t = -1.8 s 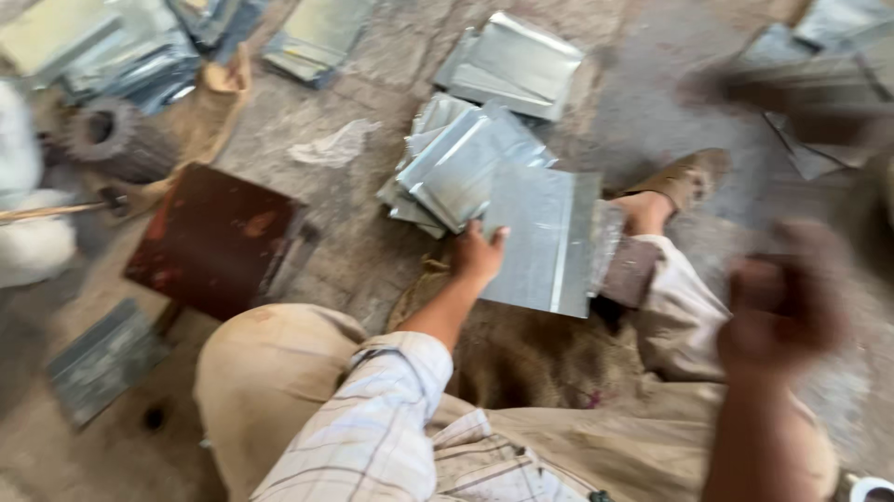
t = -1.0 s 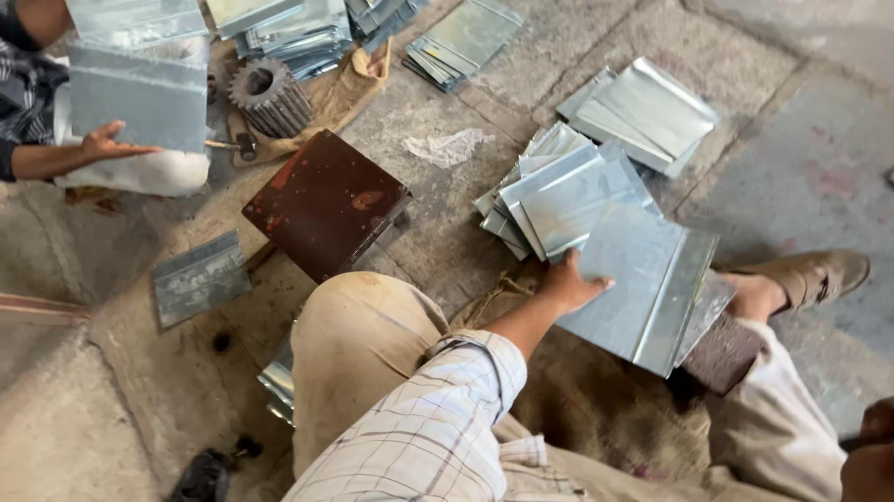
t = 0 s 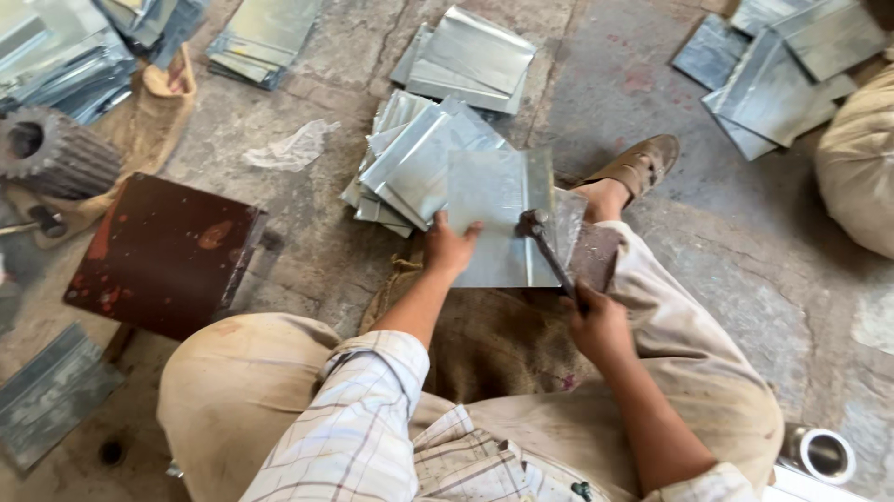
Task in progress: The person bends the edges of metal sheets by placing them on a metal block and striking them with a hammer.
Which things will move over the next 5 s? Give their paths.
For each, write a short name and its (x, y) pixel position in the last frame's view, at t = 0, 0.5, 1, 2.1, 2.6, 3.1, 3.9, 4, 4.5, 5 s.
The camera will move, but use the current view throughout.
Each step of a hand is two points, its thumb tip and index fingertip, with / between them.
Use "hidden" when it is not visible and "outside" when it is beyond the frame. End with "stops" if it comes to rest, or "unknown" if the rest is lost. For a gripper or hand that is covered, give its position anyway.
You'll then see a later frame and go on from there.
metal hammer: (548, 254) (820, 329) (704, 208) (551, 269) (868, 373) (663, 223) (851, 285) (832, 361) (698, 258) (600, 251)
metal sheet with folded edge: (500, 219) (498, 217) (488, 212) (489, 208) (486, 203) (485, 194) (489, 200) stops
left hand: (481, 225)/(443, 212) (477, 223)/(441, 215) (469, 218)/(437, 215) (468, 211)/(433, 209) (464, 207)/(432, 207) stops
right hand: (573, 291)/(583, 275) (704, 299)/(721, 276) (676, 273)/(682, 267) (586, 313)/(587, 298) (697, 317)/(710, 313) (662, 304)/(665, 298) (693, 313)/(700, 306) (652, 324)/(660, 309) (643, 314)/(647, 307) (619, 312)/(629, 292)

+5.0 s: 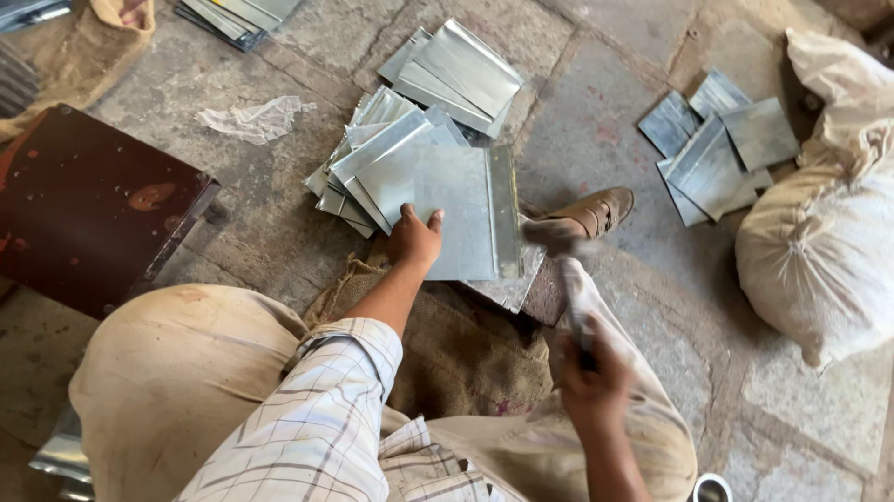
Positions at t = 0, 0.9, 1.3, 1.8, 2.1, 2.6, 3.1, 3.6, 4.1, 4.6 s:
metal hammer: (570, 282) (718, 343) (588, 267) (545, 281) (568, 301) (595, 315) (549, 326) (546, 327) (651, 266) (544, 304)
metal sheet with folded edge: (468, 212) (468, 210) (470, 207) (462, 209) (478, 200) (471, 255) (452, 239) (474, 215) (472, 213) (480, 209)
left hand: (441, 208)/(410, 206) (443, 211)/(413, 211) (443, 209)/(414, 208) (437, 208)/(409, 206) (446, 195)/(432, 191) (401, 227)/(405, 198) (440, 213)/(414, 213) (456, 183)/(438, 187) (462, 188)/(427, 199) (468, 185)/(432, 196)
right hand: (579, 343)/(590, 325) (634, 343)/(627, 339) (580, 326)/(602, 305) (546, 336)/(562, 311) (557, 329)/(556, 327) (574, 335)/(576, 332) (535, 355)/(537, 355) (539, 336)/(535, 346) (618, 313)/(621, 317) (546, 340)/(552, 334)

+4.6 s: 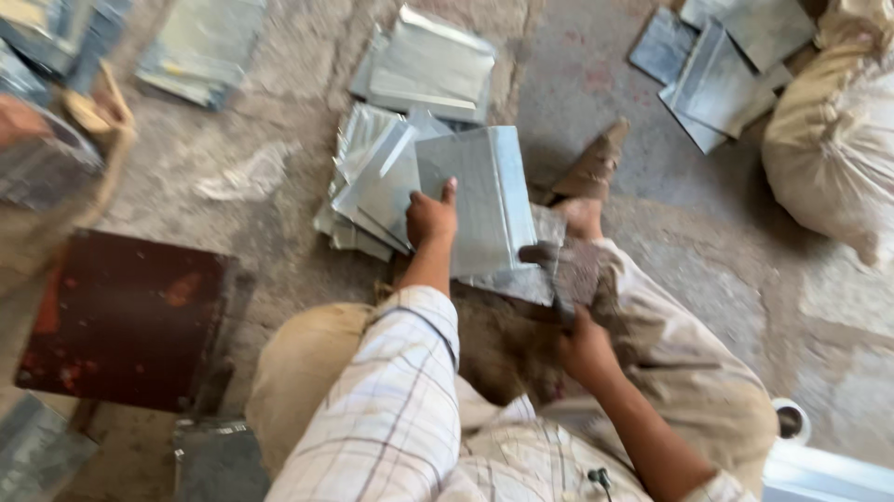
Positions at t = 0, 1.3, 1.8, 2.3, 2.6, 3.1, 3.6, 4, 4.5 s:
metal hammer: (563, 286) (569, 294) (869, 401) (815, 236) (711, 375) (826, 311) (598, 244) (665, 331) (814, 312)
metal sheet with folded edge: (475, 202) (474, 212) (476, 214) (477, 214) (484, 219) (483, 226) (481, 229) (482, 238) (478, 244)
left hand: (456, 182)/(422, 200) (456, 190)/(423, 207) (455, 188)/(425, 205) (455, 191)/(425, 206) (461, 194)/(431, 208) (457, 200)/(429, 214) (456, 203)/(427, 212) (456, 211)/(426, 219) (453, 215)/(424, 220)
right hand: (572, 323)/(577, 315) (559, 334)/(561, 319) (717, 303)/(714, 303) (749, 270)/(724, 288) (596, 316)/(595, 309) (741, 304)/(745, 290) (605, 304)/(611, 294) (590, 311)/(592, 306) (711, 303)/(719, 299)

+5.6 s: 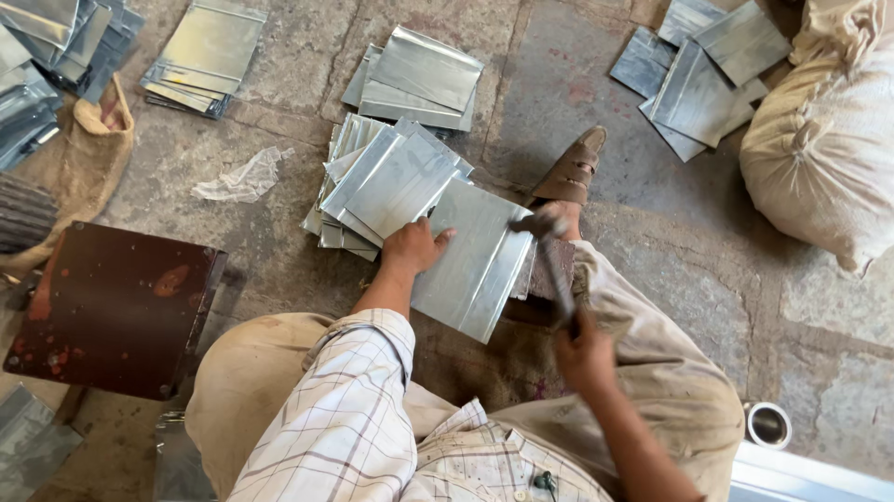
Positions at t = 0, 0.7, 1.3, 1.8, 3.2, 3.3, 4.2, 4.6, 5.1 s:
metal hammer: (553, 268) (535, 277) (525, 299) (781, 443) (565, 271) (547, 259) (602, 314) (523, 282) (513, 270)
metal sheet with folded edge: (472, 259) (462, 265) (465, 272) (462, 273) (455, 278) (453, 276) (454, 267) (438, 264) (559, 78)
left hand: (453, 230)/(422, 224) (453, 230)/(416, 216) (451, 236)/(416, 217) (449, 238)/(414, 221) (441, 240)/(405, 224) (441, 240)/(405, 222) (439, 229)/(401, 216) (420, 216)/(395, 214) (509, 140)/(519, 146)
right hand: (563, 333)/(567, 323) (553, 338)/(557, 329) (550, 344)/(554, 331) (650, 326)/(655, 326) (564, 312)/(570, 308) (560, 316)/(569, 310) (563, 318)/(566, 324) (533, 334)/(538, 317) (520, 328)/(523, 314)

